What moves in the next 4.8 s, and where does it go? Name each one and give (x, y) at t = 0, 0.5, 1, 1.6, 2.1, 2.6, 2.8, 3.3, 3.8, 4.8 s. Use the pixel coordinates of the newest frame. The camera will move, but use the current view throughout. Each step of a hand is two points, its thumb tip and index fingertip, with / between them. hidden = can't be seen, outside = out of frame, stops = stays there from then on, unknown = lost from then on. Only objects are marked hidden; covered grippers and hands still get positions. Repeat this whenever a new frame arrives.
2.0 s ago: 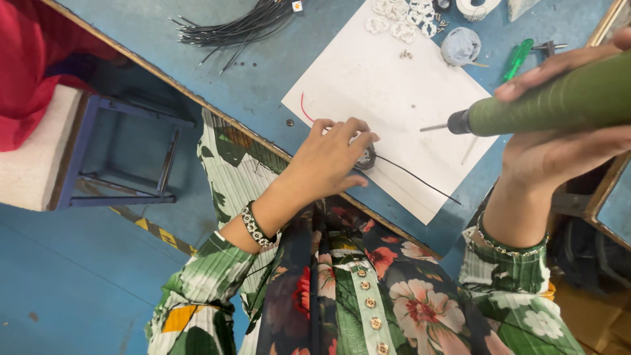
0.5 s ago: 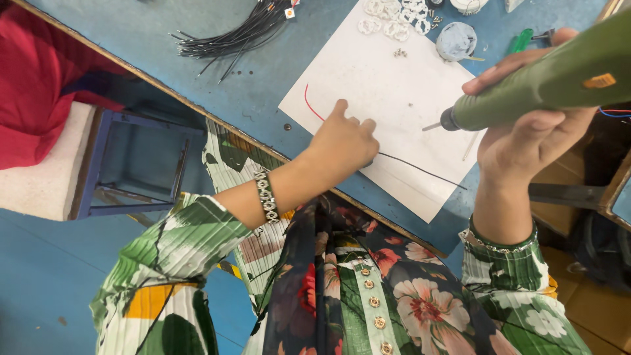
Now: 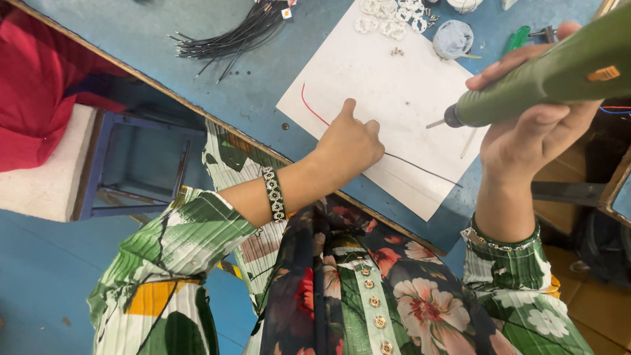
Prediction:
green electric screwdriver: (552, 76) (553, 74) (556, 74) (557, 71) (564, 74) (575, 87) (573, 85) (568, 84) (588, 55) (492, 32)
white plastic holder ring: hidden hidden hidden hidden hidden (370, 95) (371, 97) (372, 93) (373, 86) (374, 128)
left hand: (358, 148)/(355, 155) (361, 145)/(358, 152) (360, 142)/(358, 145) (359, 146)/(351, 149) (369, 146)/(366, 141) (362, 90)/(355, 91) (362, 93)/(359, 94) (368, 97)/(361, 91) (371, 90)/(371, 96) (370, 130)/(371, 145)
right hand: (550, 121)/(567, 41) (547, 117)/(570, 43) (548, 118)/(575, 47) (549, 118)/(571, 48) (552, 120)/(576, 42) (564, 126)/(580, 45) (561, 124)/(575, 47) (556, 123)/(570, 46) (558, 100)/(587, 30) (376, 142)/(382, 134)

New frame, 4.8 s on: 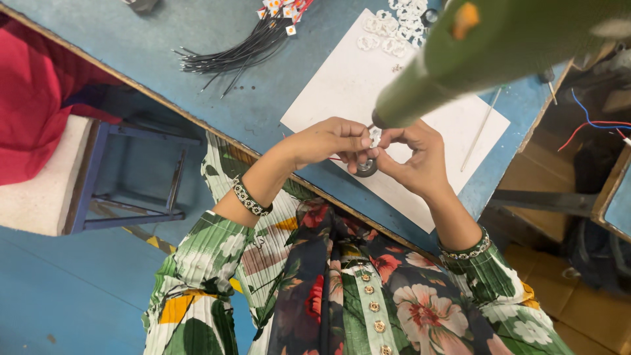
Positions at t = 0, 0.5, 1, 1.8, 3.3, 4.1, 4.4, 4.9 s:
green electric screwdriver: (483, 47) (483, 47) (483, 47) (483, 47) (483, 47) (589, 107) (596, 180) (584, 184)
white plastic holder ring: (374, 136) (383, 146) (381, 154) (384, 163) (365, 171) (375, 159) (390, 172) (393, 178)
left hand: (369, 139)/(371, 153) (377, 146)/(378, 161) (376, 165)/(381, 149) (381, 173)/(382, 157) (361, 178)/(369, 157) (366, 166)/(378, 150) (380, 175)/(396, 158) (380, 178)/(400, 164)
right hand: (375, 150)/(381, 142) (382, 157)/(386, 151) (382, 164)/(388, 160) (387, 173)/(391, 165) (390, 177)/(383, 168) (608, 96)/(612, 87) (617, 169)/(624, 162) outside

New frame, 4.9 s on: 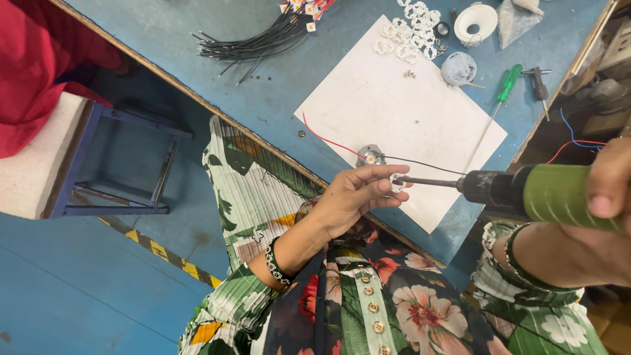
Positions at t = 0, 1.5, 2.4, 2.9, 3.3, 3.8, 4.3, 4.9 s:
green electric screwdriver: (572, 195) (580, 193) (583, 193) (580, 199) (585, 202) (592, 185) (591, 162) (596, 106)
white plastic holder ring: (397, 182) (388, 176) (388, 177) (383, 179) (381, 179) (388, 160) (392, 132) (367, 104)
left hand: (386, 182)/(403, 170) (383, 183)/(395, 162) (382, 181)/(394, 160) (375, 182)/(387, 162) (375, 182)/(386, 162) (386, 166)/(398, 154) (398, 138)/(400, 135) (362, 103)/(369, 99)
right hand: (616, 197)/(622, 187) (602, 214)/(611, 205) (601, 208)/(613, 204) (588, 204)/(602, 204) (597, 203)/(615, 206) (599, 195)/(622, 202) (572, 157)/(629, 145) (569, 90)/outside

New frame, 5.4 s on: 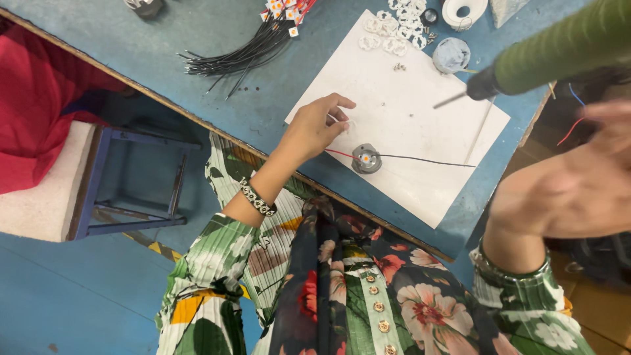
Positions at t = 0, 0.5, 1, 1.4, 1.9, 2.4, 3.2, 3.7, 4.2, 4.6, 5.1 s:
off-white cloth rag: hidden hidden hidden outside (441, 8) (339, 168) (312, 175) (309, 183) (323, 190) (315, 187) (322, 186)
left hand: (344, 124)/(349, 106) (320, 111)/(331, 102) (244, 155)/(254, 144) (224, 175)/(231, 164) (264, 154)/(289, 134) (315, 238)/(297, 146) (278, 235)/(287, 156) (298, 237)/(291, 161) (313, 235)/(299, 168) (262, 209)/(303, 160) (253, 194)/(307, 163)
right hand: (531, 152)/(623, 125) (542, 123)/(564, 113) outside outside (562, 23)/outside (351, 146)/(334, 124) (335, 115)/(318, 120) (323, 148)/(309, 148) (319, 133)/(311, 150) (317, 150)/(304, 153) (326, 135)/(308, 148)

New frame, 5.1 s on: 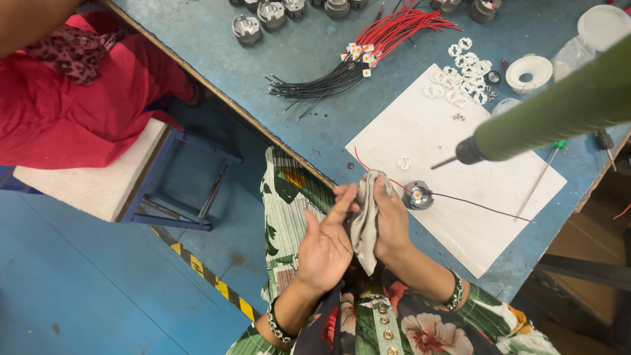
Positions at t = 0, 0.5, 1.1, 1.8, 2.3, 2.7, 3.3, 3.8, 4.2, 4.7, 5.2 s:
round grey metal housing: (418, 195) (418, 195) (418, 195) (418, 195) (418, 195) (418, 195) (418, 195) (418, 195) (418, 195) (403, 195) (401, 191)
off-white cloth rag: (367, 219) (373, 209) (344, 250) (339, 250) (309, 193) (363, 211) (365, 212) (354, 257) (339, 136) stops
left hand: (307, 212)/(359, 195) (299, 203)/(356, 185) (266, 208)/(304, 153) (271, 207)/(299, 150) (297, 192)/(306, 171) (368, 218)/(376, 191) (368, 223)/(368, 188) (356, 251)/(357, 248) (386, 191)/(392, 136) (406, 210)/(409, 177) (404, 203)/(400, 181)
right hand: (381, 176)/(361, 183) (390, 161)/(371, 165) (339, 250)/(331, 242) (336, 247)/(331, 237) (437, 167)/(340, 159) (447, 176)/(355, 148) (434, 169)/(349, 144) (399, 211)/(350, 173) (423, 192)/(433, 186) (412, 198)/(423, 205) (430, 204)/(428, 210)

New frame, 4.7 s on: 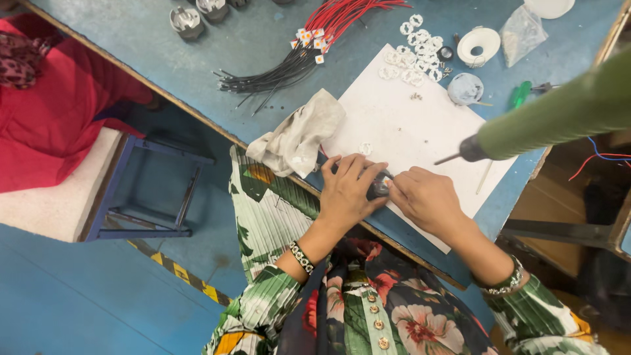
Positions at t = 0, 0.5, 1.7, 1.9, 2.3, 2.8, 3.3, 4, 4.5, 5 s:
white plastic holder ring: (366, 148) (366, 148) (366, 148) (366, 148) (363, 152) (371, 188) (376, 195) (377, 196) (375, 201) (369, 202)
LED chip with red and black wires: (390, 182) (393, 180) (389, 195) (384, 195) (385, 194) (378, 191) (376, 194) (377, 196) (375, 201) (369, 203)
left hand: (385, 198)/(383, 164) (381, 194)/(374, 172) (365, 198)/(366, 193) (354, 167)/(354, 155) (354, 157)/(360, 145) (368, 196)/(356, 179) (374, 203)/(367, 186) (377, 204)/(369, 189) (366, 209)/(359, 198) (362, 206)/(354, 204)
right hand: (389, 185)/(402, 190) (408, 190)/(408, 195) (402, 194)/(402, 194) (397, 195)/(398, 193) (396, 194)/(398, 193) (390, 192)/(391, 193) (388, 195)/(387, 196) (387, 202)/(389, 199) (385, 203)/(389, 200) (382, 207)/(387, 204)

